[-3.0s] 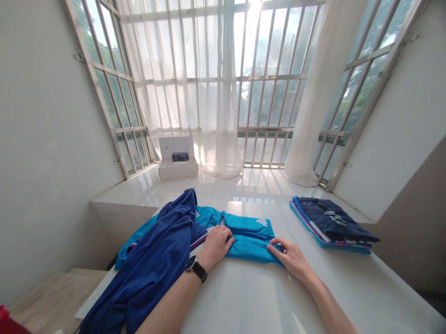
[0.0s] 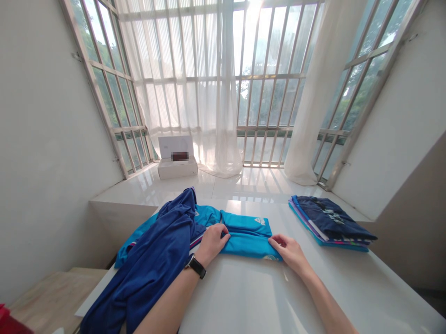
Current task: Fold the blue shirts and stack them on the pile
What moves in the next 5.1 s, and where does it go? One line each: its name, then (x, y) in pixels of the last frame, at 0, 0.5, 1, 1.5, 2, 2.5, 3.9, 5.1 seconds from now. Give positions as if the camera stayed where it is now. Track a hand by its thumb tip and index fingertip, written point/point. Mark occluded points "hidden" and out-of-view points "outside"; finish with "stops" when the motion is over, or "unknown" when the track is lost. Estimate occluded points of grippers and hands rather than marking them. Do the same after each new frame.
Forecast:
turquoise shirt with white logo: (249, 235) (248, 235) (248, 235) (248, 235) (248, 235) (255, 250) (256, 253) (257, 256)
left hand: (228, 234)/(228, 236) (228, 236)/(225, 234) (227, 233)/(225, 232) (227, 233)/(225, 232) (227, 234)/(225, 232) (247, 250)/(241, 250) (235, 245)/(231, 244) (246, 252)/(246, 252)
right hand: (269, 238)/(269, 243) (268, 239)/(270, 245) (267, 237)/(272, 245) (269, 237)/(271, 244) (269, 240)/(271, 244) (259, 270)/(265, 281) (256, 252)/(262, 253) (256, 242)/(251, 239)

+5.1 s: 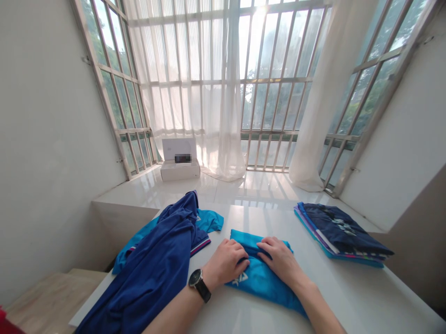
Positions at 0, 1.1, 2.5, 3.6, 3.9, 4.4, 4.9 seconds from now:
turquoise shirt with white logo: (261, 267) (264, 269) (261, 266) (261, 267) (260, 267) (261, 272) (263, 283)
left hand: (250, 263)/(250, 262) (248, 261)/(245, 257) (245, 257)/(246, 256) (244, 256)/(246, 255) (243, 253)/(243, 255) (244, 260)/(242, 264) (266, 280)/(265, 275)
right hand: (260, 252)/(255, 248) (285, 258)/(276, 255) (253, 263)/(257, 240) (253, 262)/(257, 240) (255, 258)/(257, 240) (257, 263)/(257, 245) (277, 304)/(267, 282)

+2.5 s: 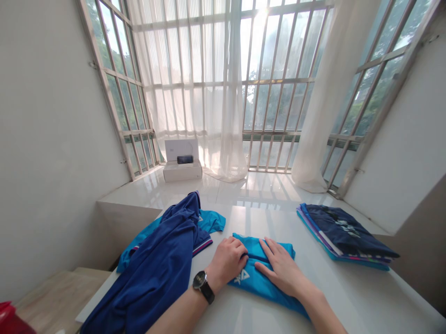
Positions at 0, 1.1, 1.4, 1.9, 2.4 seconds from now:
turquoise shirt with white logo: (263, 267) (264, 268) (263, 268) (263, 273) (265, 284)
left hand: (247, 257)/(248, 256) (247, 256)/(248, 256) (245, 253)/(245, 256) (246, 260)/(244, 265) (269, 281)/(268, 275)
right hand: (255, 263)/(260, 241) (256, 263)/(259, 241) (257, 259)/(259, 241) (260, 264)/(259, 246) (279, 305)/(270, 283)

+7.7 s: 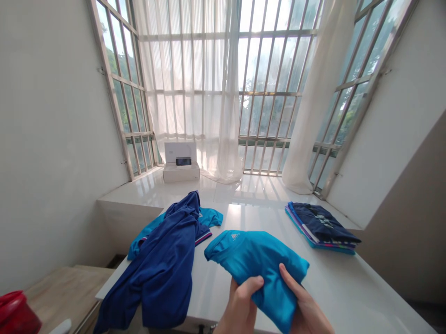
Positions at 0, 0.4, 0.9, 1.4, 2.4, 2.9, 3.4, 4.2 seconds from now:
turquoise shirt with white logo: (261, 267) (295, 251) (334, 186) (323, 220) stops
navy polo shirt with striped trim: (165, 260) (165, 260) (165, 260) (165, 260) (165, 260) (179, 262) (226, 258) (230, 246)
left hand: (261, 275)/(257, 251) (257, 264)/(263, 251) (234, 265)/(239, 256) (235, 268)/(241, 260) (212, 270)/(213, 260) (228, 287)/(231, 288) (277, 294)/(274, 294) (210, 226)/(208, 222)
right hand: (274, 261)/(265, 257) (311, 241)/(295, 237) (346, 187)/(335, 182) (338, 230)/(336, 222) (321, 246)/(324, 241) (237, 241)/(236, 243) (243, 238)/(240, 241) (248, 229)/(249, 237)

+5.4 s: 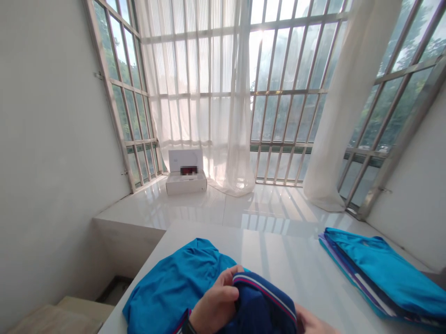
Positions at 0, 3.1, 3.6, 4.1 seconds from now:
navy polo shirt with striped trim: (259, 306) outside outside outside
left hand: (238, 293)/(242, 284) (251, 273)/(252, 275) (245, 267)/(249, 270) (274, 323)/(269, 279)
right hand: outside/(260, 304) (294, 289)/(269, 285) (284, 302)/(269, 278) (284, 291)/(276, 281)

